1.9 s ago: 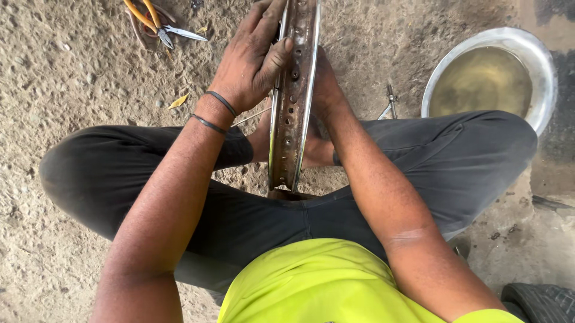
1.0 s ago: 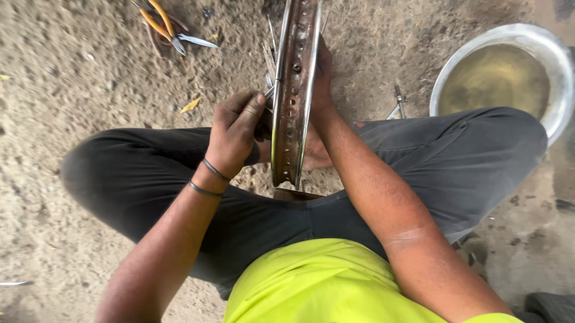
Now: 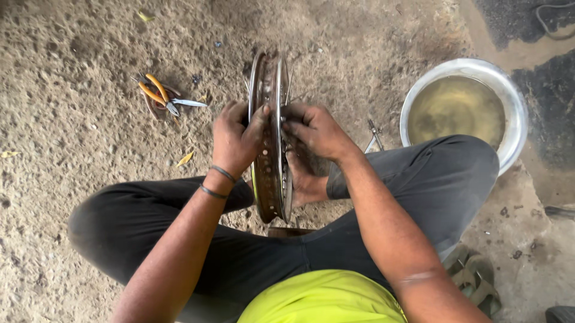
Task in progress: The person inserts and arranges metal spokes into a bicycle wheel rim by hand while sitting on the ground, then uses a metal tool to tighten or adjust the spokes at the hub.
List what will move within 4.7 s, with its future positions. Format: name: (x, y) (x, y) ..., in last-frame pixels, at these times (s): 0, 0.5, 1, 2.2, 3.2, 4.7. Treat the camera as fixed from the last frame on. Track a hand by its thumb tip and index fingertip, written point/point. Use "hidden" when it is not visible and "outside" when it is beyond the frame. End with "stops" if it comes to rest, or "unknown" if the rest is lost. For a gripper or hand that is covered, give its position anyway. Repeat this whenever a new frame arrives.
rusty chrome wheel rim: (270, 136) (268, 132) (273, 120) (279, 128) (294, 126) (308, 122)
small metal spanner: hidden hidden hidden hidden (310, 123) (327, 96)
wheel hub with metal spokes: hidden hidden hidden hidden (263, 127) (293, 133)
left hand: (265, 108)/(259, 119) (266, 106)/(266, 121) (272, 101)/(273, 107) (274, 114)/(269, 127) (295, 105)/(300, 127) (289, 141)/(290, 93)
right hand: (286, 125)/(278, 116) (285, 128)/(278, 122) (284, 132)/(279, 109) (310, 104)/(312, 101) (314, 133)/(318, 124) (343, 68)/(334, 81)

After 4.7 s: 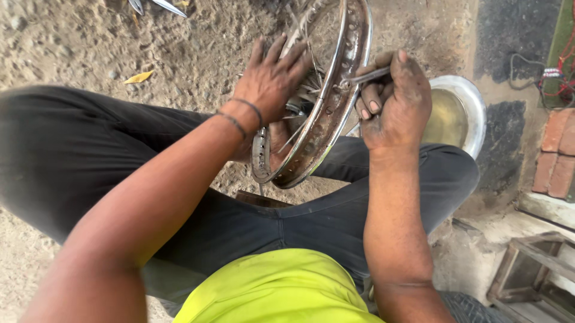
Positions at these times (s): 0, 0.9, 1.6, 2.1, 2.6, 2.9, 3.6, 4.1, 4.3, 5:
rusty chrome wheel rim: (316, 92) (313, 90) (319, 93) (326, 104) (323, 114) (320, 107) (318, 102) (319, 109) (318, 103) (315, 95)
small metal spanner: (370, 76) (369, 52) hidden hidden hidden hidden hidden (341, 134) (364, 141) (364, 110)
wheel hub with metal spokes: (296, 97) (287, 96) (301, 99) (310, 101) (305, 102) (298, 100) (303, 107) (307, 112) (306, 106) (302, 103)
left hand: (285, 104)/(312, 50) (291, 85)/(280, 87) (307, 85)/(295, 89) (303, 85)/(303, 82) (288, 94)/(293, 85) (292, 100)/(310, 65) (299, 99)/(291, 101) (303, 96)/(299, 95) stops
right hand: (404, 52)/(385, 63) (375, 28)/(377, 40) (279, 100)/(295, 75) (328, 147)/(327, 128) (341, 159)/(389, 121) (347, 166)/(360, 126) (453, 92)/(438, 79) (336, 157)/(357, 143) (367, 158)/(371, 138) (372, 141)/(367, 126)

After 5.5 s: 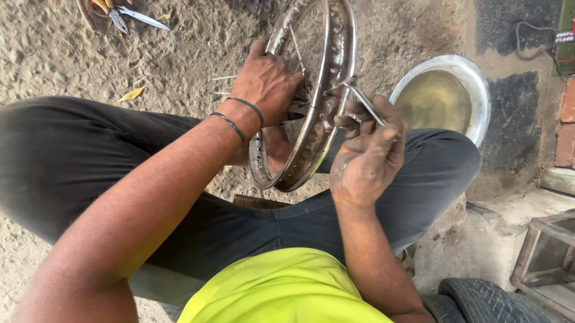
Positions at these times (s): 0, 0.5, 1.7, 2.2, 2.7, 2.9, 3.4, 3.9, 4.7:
rusty chrome wheel rim: (305, 92) (308, 89) (311, 100) (305, 93) (306, 93) (310, 95) (308, 105) (307, 95) (308, 97)
small metal spanner: (367, 105) (361, 70) (357, 151) (369, 107) (343, 125) (331, 134) (355, 153) (367, 85) (352, 150)
left hand: (279, 95)/(284, 87) (293, 86)/(285, 87) (279, 89)/(285, 81) (284, 80)/(276, 86) (317, 75)/(311, 74) (297, 83)/(287, 87) (280, 86)/(277, 88) (292, 81)/(283, 88) (289, 78)/(285, 78)
right hand: (390, 134)/(376, 107) (379, 24)/(368, 52) (339, 170)/(360, 137) (389, 101)/(382, 84) (292, 97)/(295, 63) (278, 165)/(279, 136) (343, 174)/(354, 160) (382, 59)/(380, 55) (326, 183)/(325, 168)

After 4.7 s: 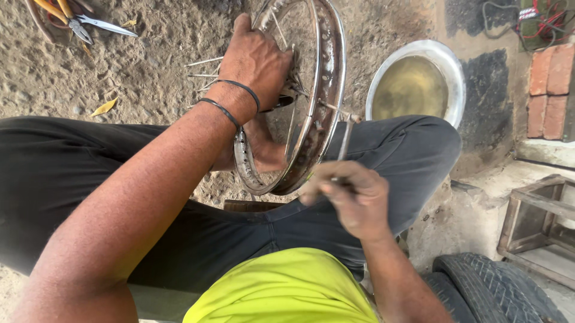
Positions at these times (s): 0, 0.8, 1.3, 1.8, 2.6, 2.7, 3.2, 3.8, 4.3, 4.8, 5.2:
small metal spanner: (345, 145) (336, 42) (331, 138) (373, 97) (326, 134) (341, 134) (356, 123) (373, 112) (371, 110) (369, 109) (381, 112)
left hand: (270, 76)/(267, 75) (275, 86)/(264, 85) (272, 67)/(266, 75) (267, 78)/(261, 83) (273, 70)/(264, 81) (271, 76)/(263, 81) (272, 81)/(266, 83) (259, 84)/(257, 81) (269, 80)/(263, 83) (261, 80)/(262, 75) (261, 80)/(252, 86)
right hand: (322, 181)/(319, 166) outside/(343, 3) (286, 175)/(293, 162) (398, 89)/(388, 79) (290, 166)/(290, 162) (333, 170)/(324, 170) (349, 69)/(327, 41) (399, 122)/(389, 115) (282, 122)/(280, 71) (388, 111)/(381, 102) (308, 71)/(318, 66)

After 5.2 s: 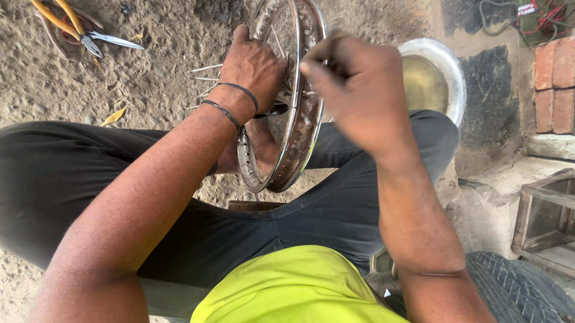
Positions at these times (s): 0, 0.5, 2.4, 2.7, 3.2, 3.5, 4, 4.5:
rusty chrome wheel rim: (286, 93) (291, 95) (285, 107) (283, 108) (292, 103) (290, 84) (280, 74) (272, 83)
small metal spanner: (377, 106) (395, 108) hidden (398, 73) hidden hidden hidden hidden
wheel hub with metal spokes: (275, 99) (279, 94) (264, 93) (264, 97) (276, 78) (269, 66) (260, 51) (257, 53)
left hand: (263, 83)/(255, 89) (264, 83)/(258, 83) (244, 85)/(247, 81) (245, 87)/(243, 85) (250, 73)/(268, 40) unknown
right hand: (305, 69)/(314, 64) (373, 103)/(360, 105) unknown

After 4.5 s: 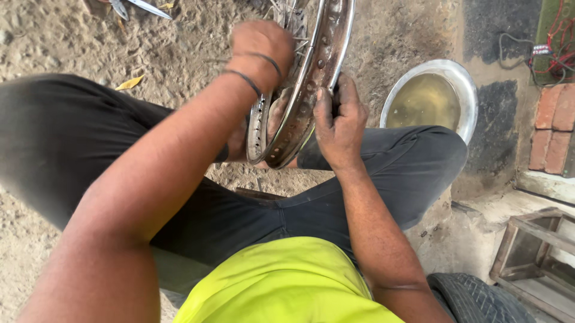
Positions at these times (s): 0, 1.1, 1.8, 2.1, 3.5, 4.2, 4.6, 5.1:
rusty chrome wheel rim: (304, 76) (299, 60) (309, 67) (306, 65) (287, 80) (306, 84) (293, 84) (288, 86)
wheel hub with metal spokes: (287, 45) hidden (282, 76) (276, 65) hidden (276, 100) (279, 87) (284, 70)
right hand: (323, 91)/(327, 78) (315, 51)/(313, 60) (329, 68)/(322, 76) (328, 51)/(318, 63) (290, 114)/(302, 120) (317, 97)/(323, 100) (302, 103)/(307, 105) (315, 86)/(314, 85)

